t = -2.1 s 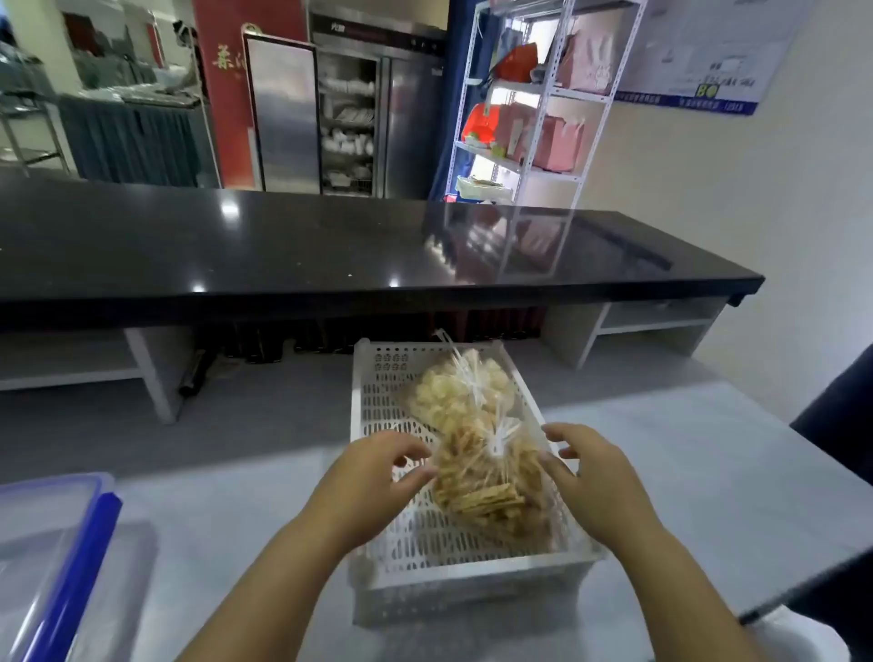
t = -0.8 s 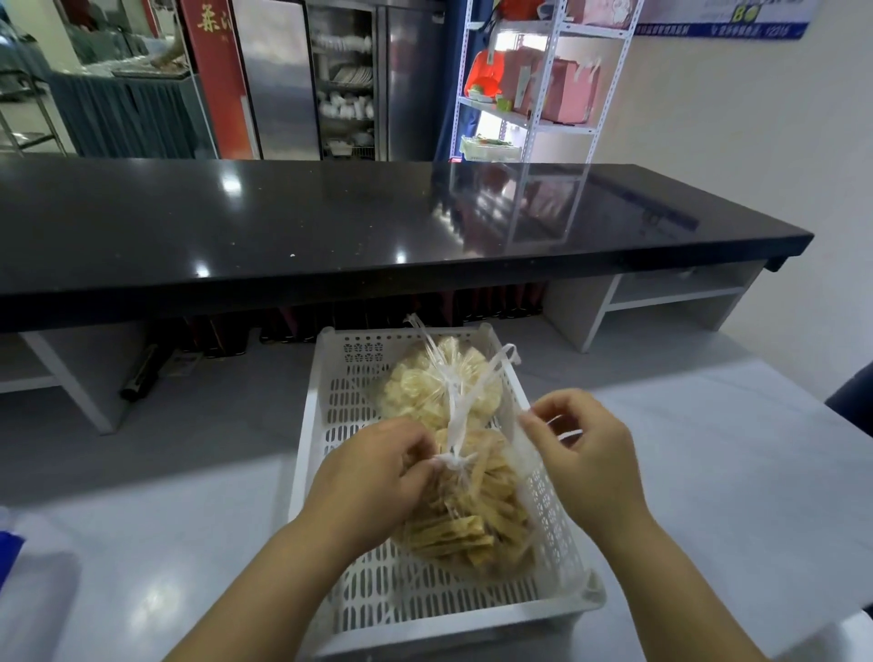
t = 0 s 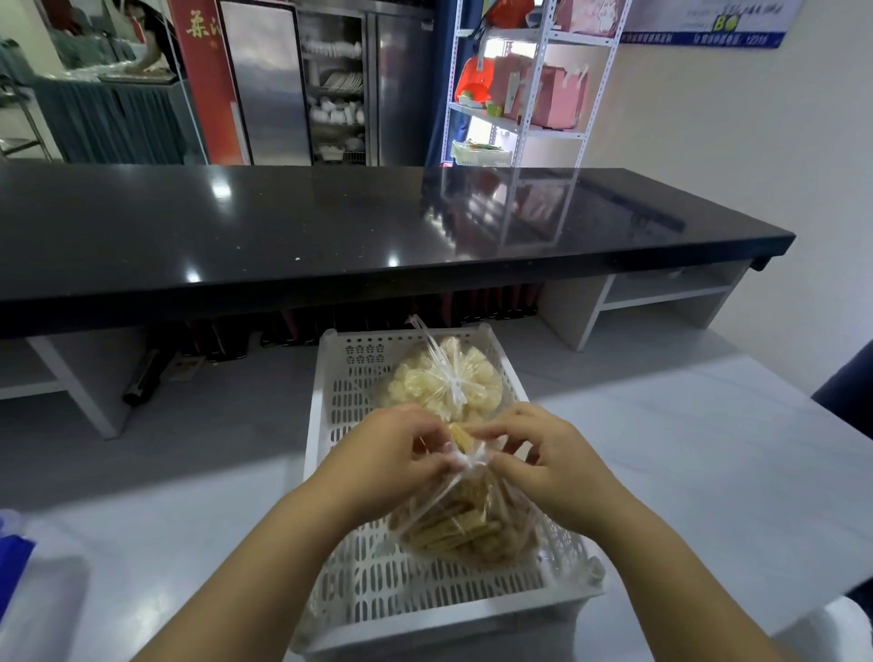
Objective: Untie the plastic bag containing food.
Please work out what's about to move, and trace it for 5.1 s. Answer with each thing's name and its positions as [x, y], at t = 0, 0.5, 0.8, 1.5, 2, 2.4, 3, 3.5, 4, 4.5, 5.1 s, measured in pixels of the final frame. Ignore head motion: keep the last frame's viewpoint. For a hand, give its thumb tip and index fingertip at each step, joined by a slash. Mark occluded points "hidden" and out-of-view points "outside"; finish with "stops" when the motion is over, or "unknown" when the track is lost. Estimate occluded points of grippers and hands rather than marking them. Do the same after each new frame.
clear plastic bag of yellow food strips: [461, 508] [458, 497] [458, 480] [460, 490] [448, 486] [437, 488] [431, 485] [430, 499] [434, 490] [438, 496] [445, 493]
left hand: [469, 457]/[457, 458] [438, 426]/[444, 428] [405, 399]/[402, 413] [413, 391]/[396, 425] [390, 378]/[386, 393] [406, 376]/[394, 387] [369, 392]/[383, 406] [350, 430]/[363, 420] [337, 432]/[334, 418] [354, 417]/[362, 429] [446, 387]/[435, 361]
right hand: [485, 451]/[467, 440] [473, 449]/[468, 426] [545, 385]/[542, 411] [556, 372]/[547, 393] [451, 408]/[474, 438] [496, 422]/[497, 438] [526, 428]/[507, 423] [535, 467]/[521, 423] [538, 446]/[524, 412] [540, 463]/[510, 450] [453, 360]/[447, 342]

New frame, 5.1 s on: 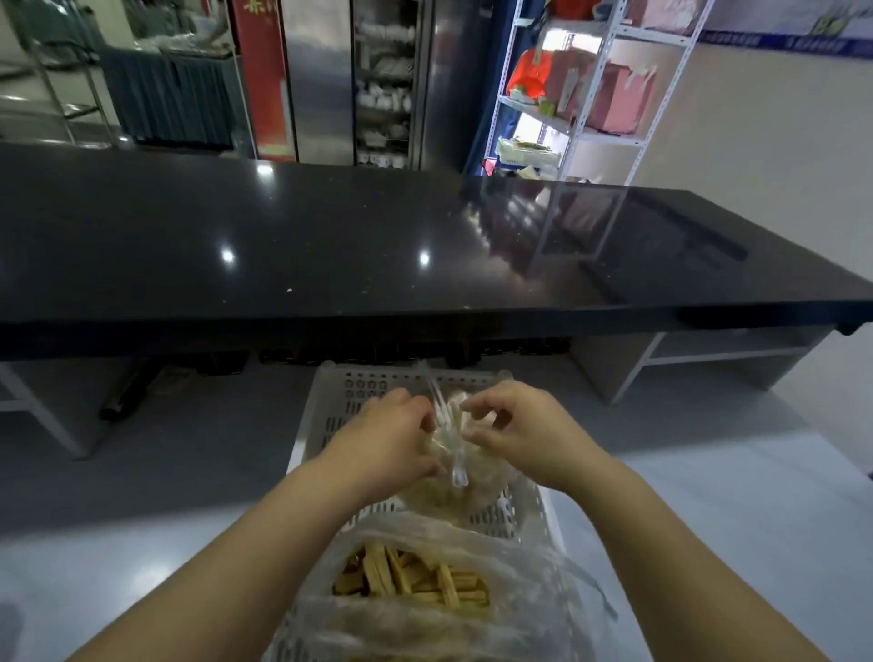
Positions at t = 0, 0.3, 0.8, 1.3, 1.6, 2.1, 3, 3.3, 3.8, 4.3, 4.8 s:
clear plastic bag of pale round food pieces: [457, 464] [445, 469] [441, 473] [436, 485] [432, 472] [444, 475] [443, 473] [444, 478] [438, 457] [446, 470] [437, 465]
left hand: [447, 458]/[439, 421] [442, 446]/[428, 437] [425, 458]/[412, 462] [442, 461]/[429, 464] [393, 439]/[386, 449] [435, 429]/[420, 438] [384, 406]/[406, 410] [423, 416]/[410, 429] [361, 424]/[376, 404] [406, 443]/[390, 439] [354, 425]/[366, 435]
right hand: [458, 429]/[454, 402] [439, 436]/[441, 433] [516, 374]/[513, 374] [442, 459]/[441, 451] [488, 428]/[491, 438] [467, 422]/[479, 436] [483, 433]/[508, 414] [509, 422]/[521, 446] [523, 402]/[526, 389] [530, 412]/[534, 426] [519, 430]/[503, 436]

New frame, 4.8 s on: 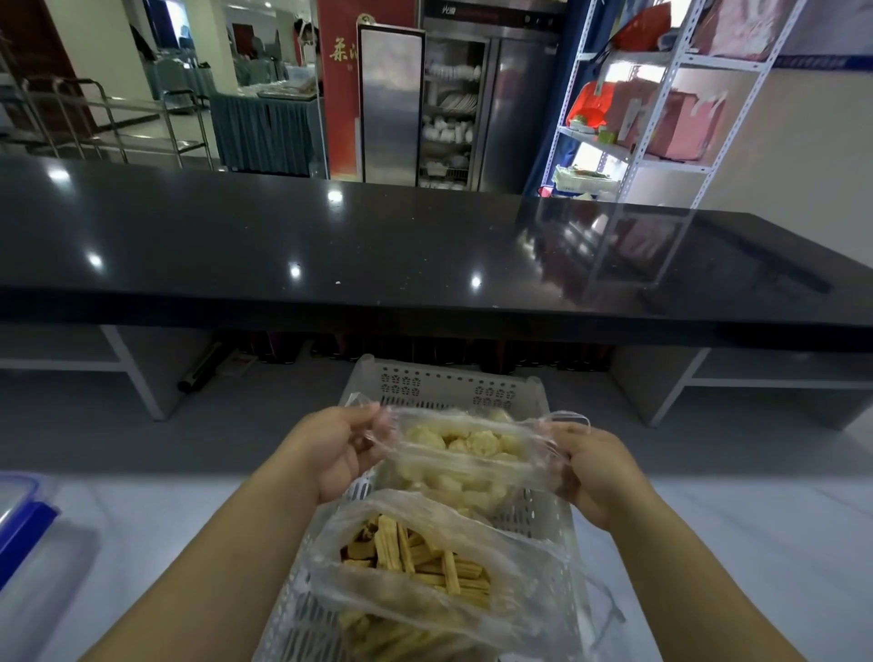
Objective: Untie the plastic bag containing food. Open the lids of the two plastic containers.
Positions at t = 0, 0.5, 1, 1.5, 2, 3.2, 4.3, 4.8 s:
clear plastic container with blue latches: [22, 539] [22, 539] [22, 539] outside outside outside outside outside
clear container lid with blue rim: [12, 498] [12, 498] [12, 498] [37, 569] [127, 565] [101, 584] [120, 408] [138, 459]
left hand: [383, 407]/[392, 415] [322, 428]/[310, 411] outside outside outside outside outside outside
right hand: [541, 430]/[524, 435] [543, 376]/[556, 343] [119, 529]/[168, 458] outside/[1, 521] [64, 560]/[78, 566] [29, 578]/[29, 592] [28, 450]/[38, 422] [101, 488]/[97, 488]

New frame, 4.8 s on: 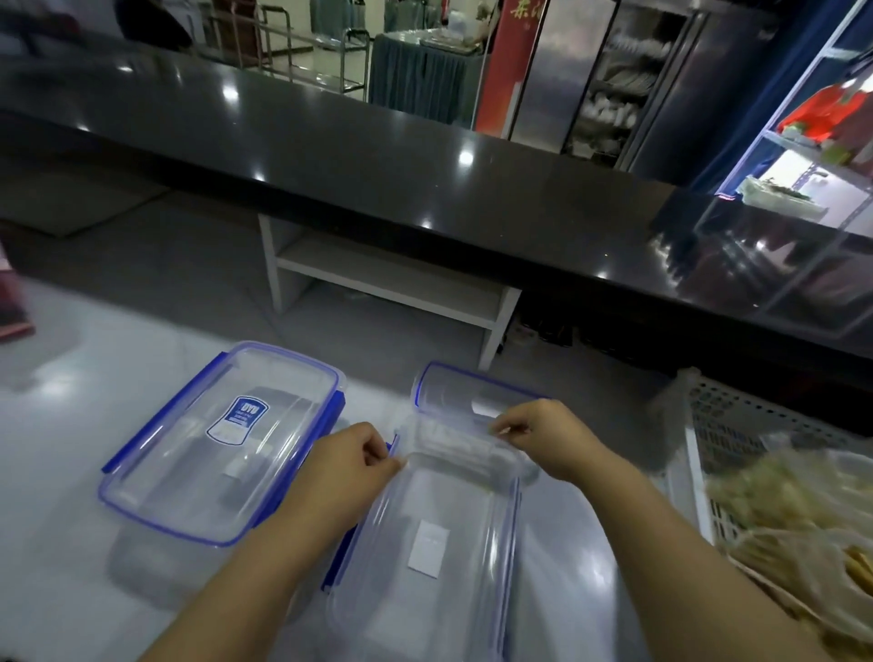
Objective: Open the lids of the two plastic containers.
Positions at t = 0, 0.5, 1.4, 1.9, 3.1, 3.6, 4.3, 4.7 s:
clear plastic container with blue latches: [229, 453] [229, 453] [245, 461] [235, 466] [233, 459] [200, 485] [206, 473] [221, 463]
clear container lid with blue rim: [229, 434] [229, 434] [251, 437] [246, 441] [332, 353] [310, 341] [299, 359] [295, 354]
left hand: [405, 453]/[385, 464] [386, 442]/[373, 448] [174, 393]/[185, 401] [135, 393]/[138, 428] [191, 364]/[200, 340] [152, 378]/[148, 382] [154, 350]/[149, 359] [286, 415]/[282, 410]
right hand: [506, 433]/[490, 430] [495, 406]/[489, 384] [303, 417]/[317, 412] [327, 437]/[301, 458] [338, 322]/[331, 315] [274, 346]/[283, 331] [297, 373]/[319, 357] [403, 491]/[430, 443]

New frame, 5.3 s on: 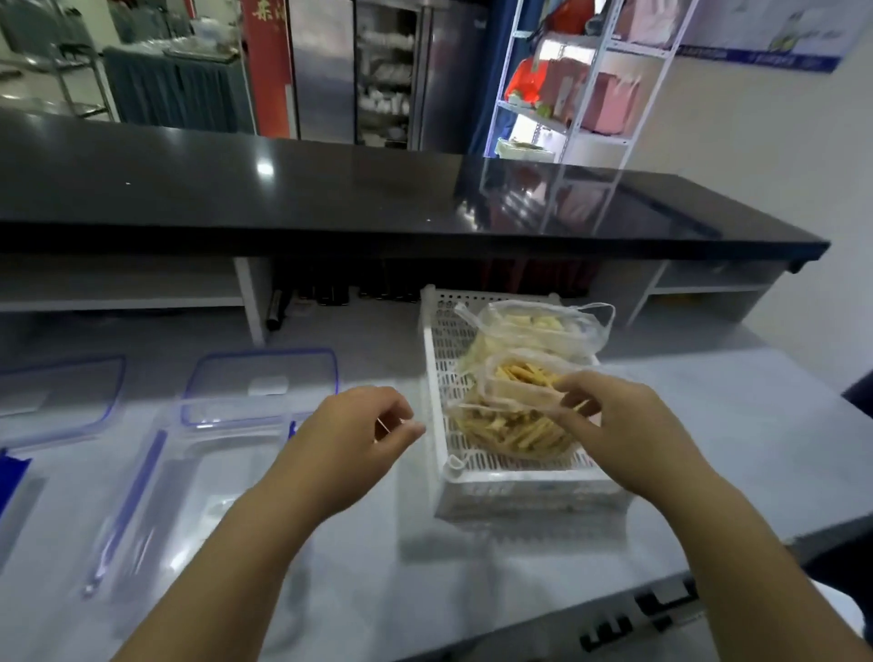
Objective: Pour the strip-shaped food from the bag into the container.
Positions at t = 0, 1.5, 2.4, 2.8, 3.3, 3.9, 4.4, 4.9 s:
clear plastic bag of yellow food strips: [518, 410] [449, 403] [187, 562] [225, 528] [221, 524] [213, 511] [225, 497] [231, 504]
left hand: [424, 417]/[415, 424] [371, 331]/[394, 343] [33, 463]/[70, 467] [113, 436]/[133, 448] [120, 442]/[142, 469] [175, 443]/[160, 455] [185, 415]/[189, 454] [186, 422]/[188, 450]
right hand: [547, 407]/[551, 386] [536, 311]/[519, 342] [259, 422]/[224, 450] [271, 447]/[242, 449] [261, 436]/[235, 458] [213, 465]/[202, 464] [214, 440]/[229, 462] [209, 443]/[229, 470]

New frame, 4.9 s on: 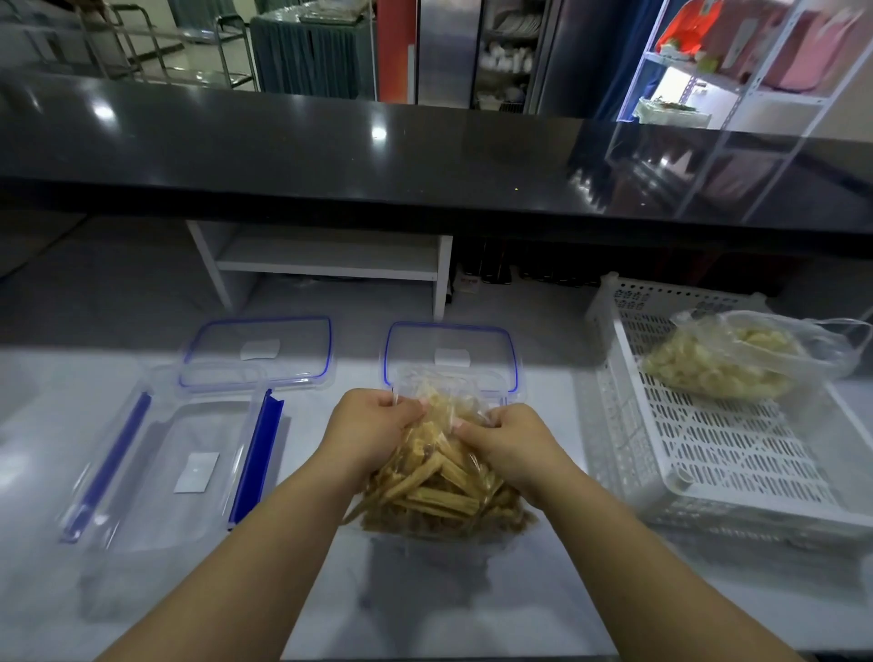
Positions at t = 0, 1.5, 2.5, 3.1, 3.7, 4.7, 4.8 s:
clear plastic bag of yellow food strips: [439, 471] [456, 430] [458, 463] [458, 467] [465, 456] [459, 448] [460, 463]
left hand: [426, 396]/[426, 421] [433, 368]/[433, 404] [442, 409]/[442, 409] [452, 411]/[451, 417] [446, 406]/[443, 424] [456, 401]/[446, 401] [459, 418]/[448, 413]
right hand: [444, 418]/[457, 445] [480, 455]/[474, 417] [480, 443]/[476, 421] [465, 443]/[473, 422] [482, 425]/[488, 407] [475, 409]/[477, 399] [475, 426]/[473, 417]

